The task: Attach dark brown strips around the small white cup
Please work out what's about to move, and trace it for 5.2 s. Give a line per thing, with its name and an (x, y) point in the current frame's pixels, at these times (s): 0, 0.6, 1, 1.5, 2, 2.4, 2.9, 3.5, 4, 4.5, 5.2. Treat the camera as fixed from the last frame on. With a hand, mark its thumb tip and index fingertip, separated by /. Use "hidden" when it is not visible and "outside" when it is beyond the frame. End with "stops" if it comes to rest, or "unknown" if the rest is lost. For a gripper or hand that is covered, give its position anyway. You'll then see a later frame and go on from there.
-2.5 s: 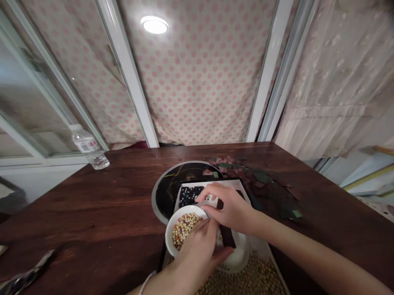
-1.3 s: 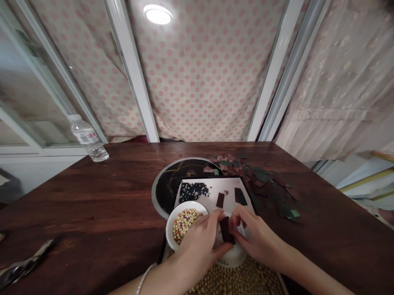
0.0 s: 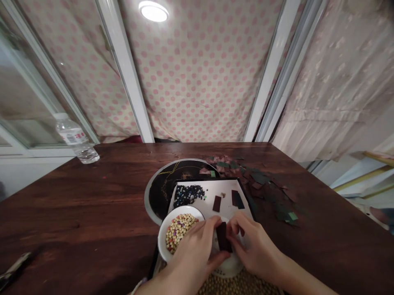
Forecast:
left hand: (221, 254)/(223, 224) (223, 254)/(224, 231) (223, 258)/(222, 222) (220, 254)/(221, 217) (222, 255)/(222, 218) (221, 256)/(222, 218) (222, 257)/(222, 220) (217, 248)/(228, 233) (224, 255)/(226, 226) stops
right hand: (234, 238)/(236, 240) (219, 218)/(224, 226) (227, 229)/(225, 228) (224, 239)/(221, 236) (232, 236)/(232, 238) (233, 238)/(234, 243) (234, 236)/(236, 237) (213, 249)/(208, 251) outside (231, 282)/(233, 278) (234, 237)/(229, 234)

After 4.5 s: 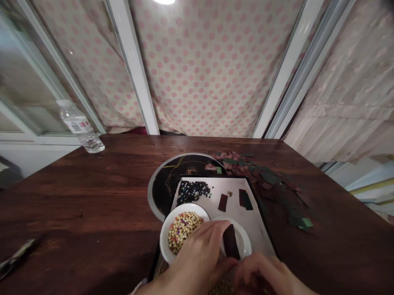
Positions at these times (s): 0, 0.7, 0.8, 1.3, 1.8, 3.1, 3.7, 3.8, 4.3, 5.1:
right hand: (238, 292)/(240, 287) (241, 241)/(236, 237) (240, 243)/(236, 240) (238, 241)/(237, 243) (238, 243)/(240, 249) (239, 235)/(237, 246) (237, 240)/(236, 252) (240, 236)/(236, 246) (238, 242)/(237, 255) (242, 250)/(242, 261)

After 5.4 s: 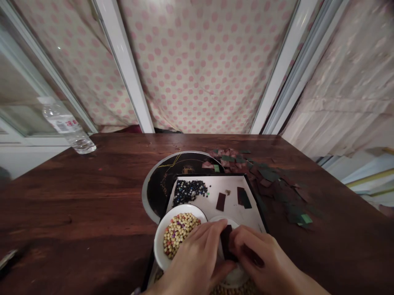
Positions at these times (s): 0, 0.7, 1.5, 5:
left hand: (225, 262)/(230, 226) (226, 261)/(239, 226) (224, 257)/(248, 238) (217, 260)/(227, 228)
right hand: (240, 249)/(241, 258) (243, 235)/(254, 236) (244, 226)/(254, 231) (238, 274)/(233, 259)

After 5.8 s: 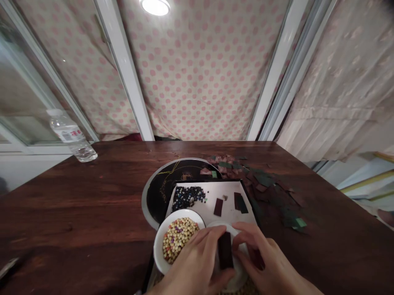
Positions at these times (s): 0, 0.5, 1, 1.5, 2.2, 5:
right hand: (240, 250)/(232, 228) (237, 253)/(227, 234) (237, 259)/(225, 238) (239, 254)/(236, 256) (241, 252)/(242, 267) unknown

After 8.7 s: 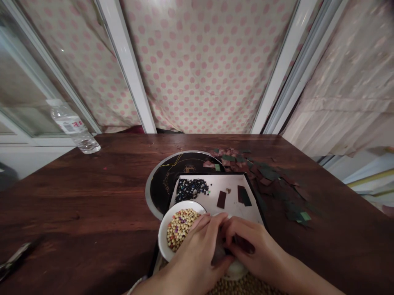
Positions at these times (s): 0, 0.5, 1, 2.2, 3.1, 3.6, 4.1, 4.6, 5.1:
left hand: (224, 256)/(230, 218) (224, 255)/(230, 218) (223, 255)/(229, 218) (225, 256)/(229, 219) (229, 261)/(236, 228) (228, 256)/(236, 225) (227, 256)/(235, 224) stops
right hand: (232, 242)/(230, 250) (230, 246)/(228, 245) (230, 239)/(222, 246) (243, 242)/(240, 250) outside outside (242, 282)/(241, 291) (238, 243)/(239, 251) (244, 238)/(244, 242)

